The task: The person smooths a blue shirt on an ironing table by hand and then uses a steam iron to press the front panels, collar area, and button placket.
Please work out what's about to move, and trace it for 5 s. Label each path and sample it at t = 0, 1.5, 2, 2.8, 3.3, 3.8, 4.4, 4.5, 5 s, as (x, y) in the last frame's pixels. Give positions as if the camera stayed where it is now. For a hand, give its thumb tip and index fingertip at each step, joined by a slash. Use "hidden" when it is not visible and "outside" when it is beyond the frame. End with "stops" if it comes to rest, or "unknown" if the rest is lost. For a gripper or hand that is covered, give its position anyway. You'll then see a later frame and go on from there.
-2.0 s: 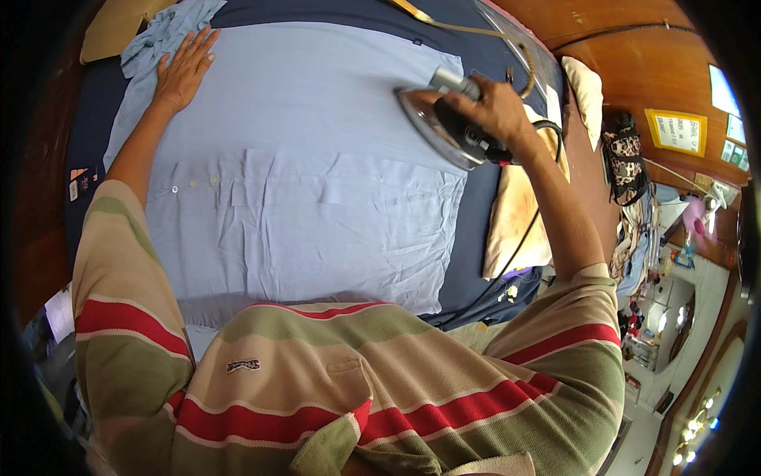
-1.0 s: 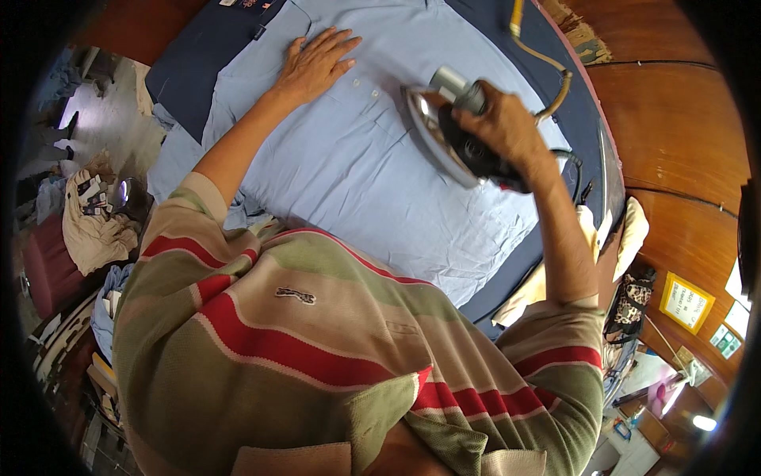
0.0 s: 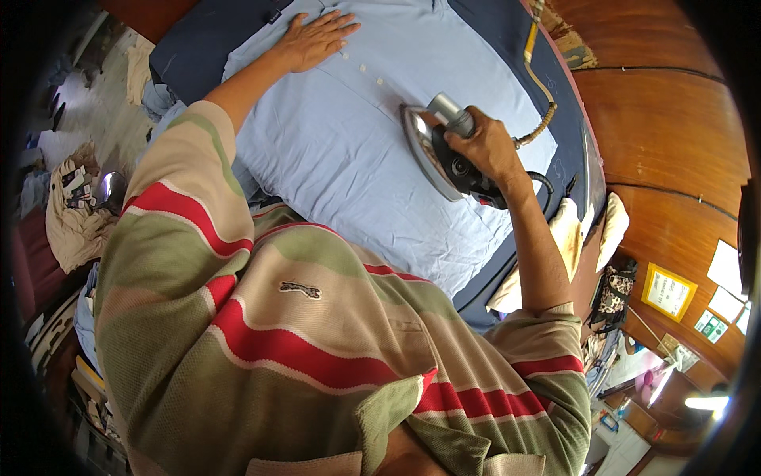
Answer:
black and silver steam iron: (452, 152) (483, 217) (495, 191) (453, 167) (425, 128) (459, 172) (457, 165) (459, 159) (447, 162)
right hand: (451, 135)/(462, 124) (493, 209)/(505, 209) (503, 166)/(512, 164) (455, 144)/(472, 145) (415, 94)/(434, 97) (460, 153)/(476, 156) (462, 141)/(476, 143) (462, 136)/(477, 140) (443, 159)/(460, 147)

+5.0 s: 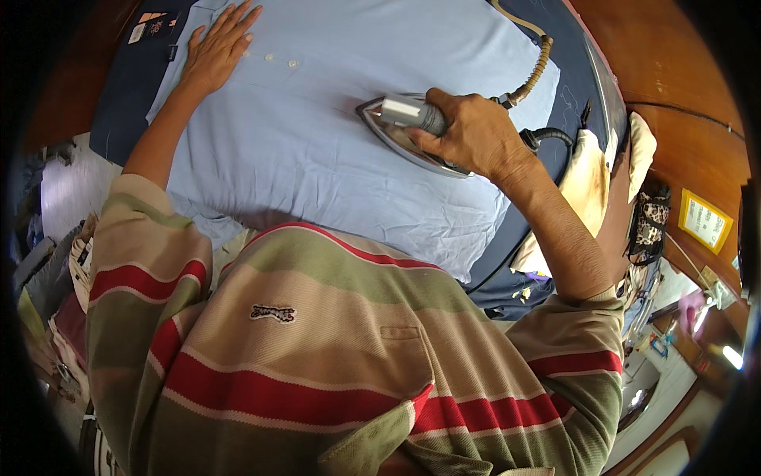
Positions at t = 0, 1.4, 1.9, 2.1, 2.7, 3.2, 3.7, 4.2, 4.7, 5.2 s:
black and silver steam iron: (419, 134) (524, 194) (504, 145) (497, 160) (532, 185) (490, 126) (489, 125) (472, 148) (513, 226) (519, 205)
left hand: (246, 34)/(259, 8) (318, 82)/(338, 46) (254, 56)/(260, 22) unknown
right hand: (410, 134)/(432, 109) (541, 175)/(552, 168) (514, 133)/(519, 113) (511, 160)/(512, 136) (550, 170)/(563, 154) (500, 110)/(507, 86) (503, 110)/(507, 87) (483, 146)/(484, 121) (526, 223)/(540, 211) (536, 199)/(553, 188)

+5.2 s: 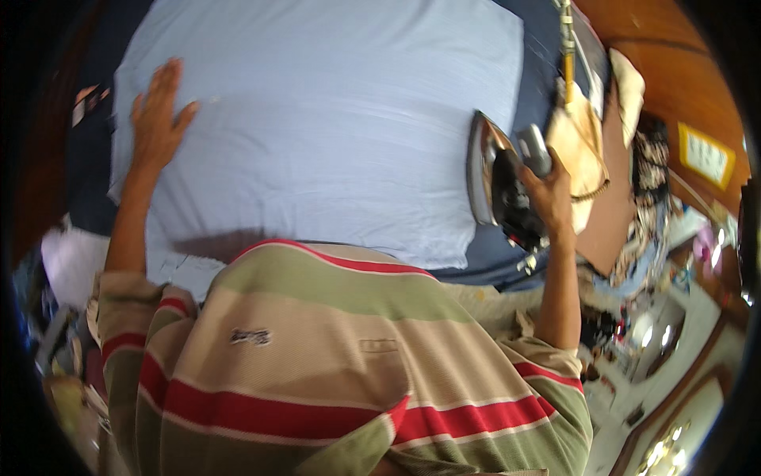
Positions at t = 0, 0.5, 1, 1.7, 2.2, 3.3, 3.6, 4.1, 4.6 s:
black and silver steam iron: (502, 176) (354, 127) (382, 153) (394, 153) (347, 99) (356, 136) (278, 122) (251, 133) (273, 108)
left hand: (192, 100)/(180, 62) (164, 99)/(166, 69) (173, 98)/(166, 66) unknown
right hand: (518, 168)/(537, 150) (367, 122)/(371, 90) (394, 147)/(398, 115) (409, 147)/(419, 119) (360, 65)/(361, 34) (375, 134)/(365, 98) (261, 113)/(287, 72) (219, 115)/(255, 79) (250, 63)/(289, 37)

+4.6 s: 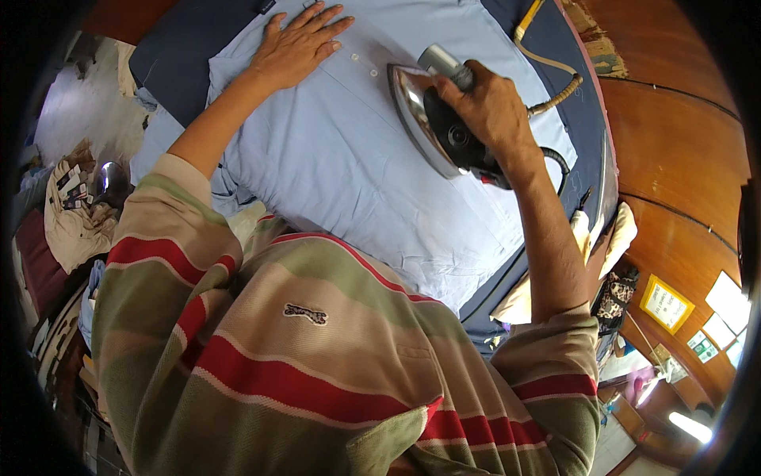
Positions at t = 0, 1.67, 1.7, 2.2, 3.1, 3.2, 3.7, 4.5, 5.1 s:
black and silver steam iron: (440, 123) (574, 274) (574, 274) (574, 274) (574, 274) (574, 274) (574, 274) (530, 248) (343, 103)
light blue polo shirt: (398, 129) (415, 120) (415, 119) (414, 137) (432, 131) (435, 136) (450, 141) (435, 143) (417, 138)
left hand: (330, 41)/(347, 19) (453, 306)/(460, 304) (453, 308)/(461, 305) outside (356, 38)/(367, 11) (321, 73)/(329, 40) (268, 60)/(255, 55) (308, 39)/(314, 26) (262, 70)/(250, 64)
right hand: (442, 78)/(464, 81) (534, 193)/(536, 192) (534, 193)/(536, 192) (565, 159)/(577, 160) (498, 219)/(523, 203) (469, 250)/(498, 232) (579, 270)/(601, 272) (547, 248)/(566, 228) (327, 65)/(356, 27)

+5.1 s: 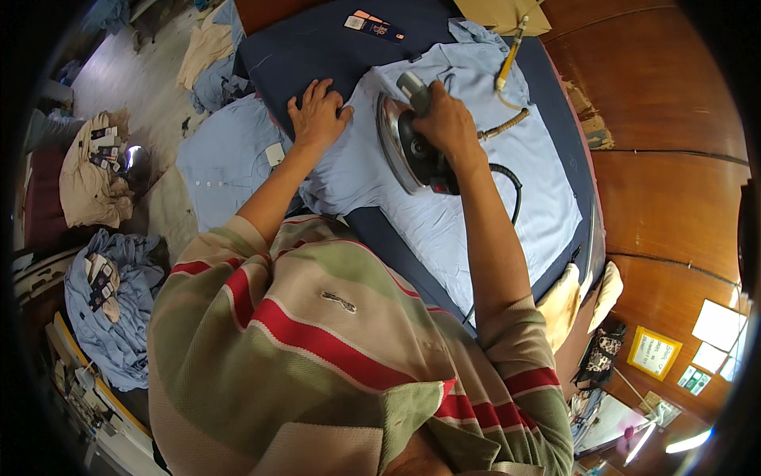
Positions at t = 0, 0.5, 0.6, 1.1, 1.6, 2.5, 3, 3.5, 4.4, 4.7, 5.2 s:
black and silver steam iron: (413, 145) (388, 116) (386, 129) (398, 113) (392, 121) (385, 115) (414, 169) (387, 147) (377, 128) (380, 110) (410, 216)
light blue polo shirt: (473, 184) (473, 184) (473, 184) (473, 184) (473, 184) (473, 184) (462, 171) (456, 172) (458, 181) stops
left hand: (346, 106)/(336, 98) (333, 109)/(327, 110) (331, 109)/(325, 111) (340, 101)/(334, 103) (333, 101)/(324, 105) (329, 112)/(322, 117) (357, 80)/(350, 76) (366, 77)/(369, 61) (334, 117)/(330, 115) (330, 114)/(330, 114) (349, 111)/(354, 84)
right hand: (409, 115)/(431, 93) (361, 73)/(392, 72) (366, 91)/(394, 86) (382, 66)/(407, 71) (372, 80)/(395, 74) (366, 71)/(390, 69) (413, 140)/(429, 131) (388, 114)/(405, 105) (367, 81)/(395, 89) (363, 70)/(393, 72) (415, 200)/(430, 190)

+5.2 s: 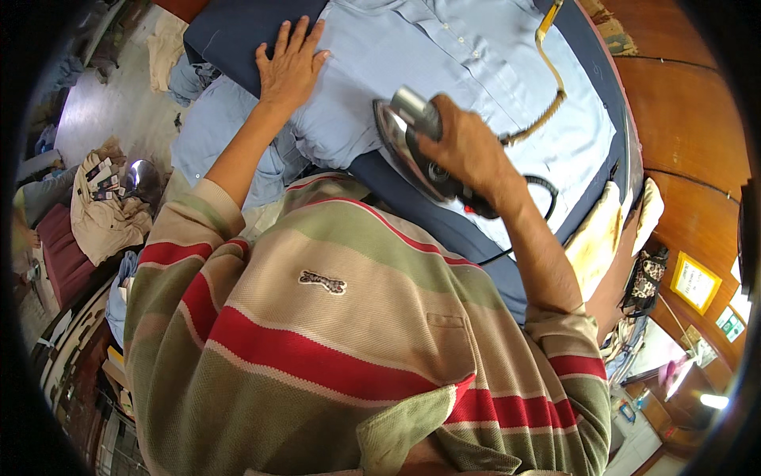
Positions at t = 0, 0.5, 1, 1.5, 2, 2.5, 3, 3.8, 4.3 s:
black and silver steam iron: (422, 152) (485, 165) (455, 215) (501, 169) (420, 155) (483, 161) (530, 189) (439, 203) (524, 180)
light blue polo shirt: (476, 109) (465, 101) (476, 109) (476, 120) (476, 120) (476, 120) (476, 120) (471, 130) (481, 116)
left hand: (326, 53)/(323, 23) (379, 155)/(382, 152) (368, 134)/(376, 130) (424, 180)/(433, 144) (345, 106)/(344, 76) (399, 124)/(396, 87) (464, 259)/(487, 247) (347, 143)/(350, 141) (351, 144)/(355, 134)
right hand: (423, 135)/(439, 119) (487, 133)/(501, 118) (460, 213)/(462, 182) (511, 136)/(520, 122) (407, 126)/(423, 108) (483, 127)/(497, 111) (538, 161)/(543, 146) (432, 192)/(438, 163) (532, 152)/(543, 136)

